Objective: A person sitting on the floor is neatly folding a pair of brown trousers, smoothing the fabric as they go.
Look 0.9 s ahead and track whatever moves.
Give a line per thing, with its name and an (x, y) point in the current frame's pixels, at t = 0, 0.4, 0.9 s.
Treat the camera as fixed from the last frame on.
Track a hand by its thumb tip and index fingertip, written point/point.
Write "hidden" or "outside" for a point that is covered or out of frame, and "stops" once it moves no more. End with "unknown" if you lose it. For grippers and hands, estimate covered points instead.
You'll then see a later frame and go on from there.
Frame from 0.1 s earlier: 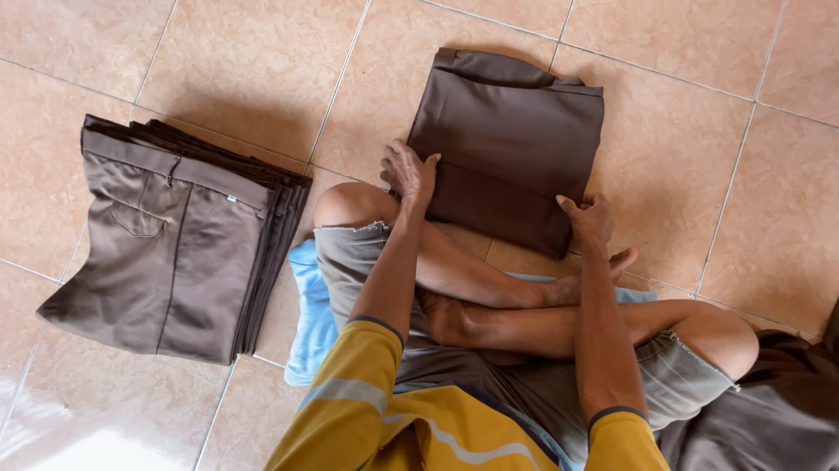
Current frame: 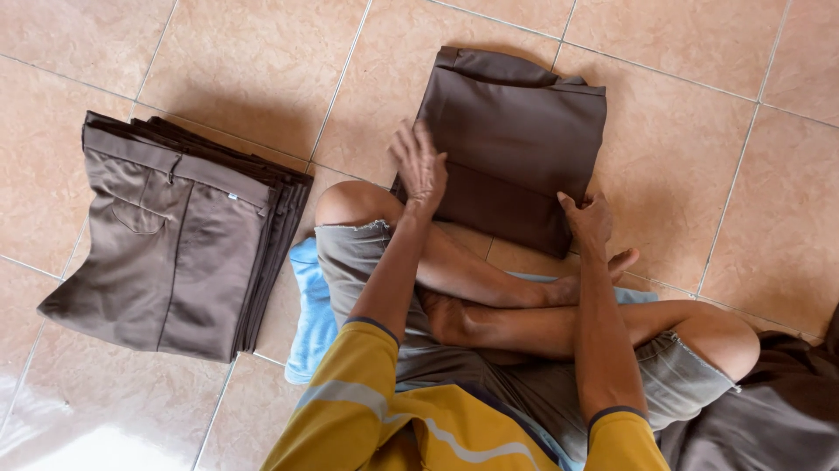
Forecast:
left hand: (448, 157)/(419, 123) (497, 214)/(504, 168) (496, 216)/(506, 168)

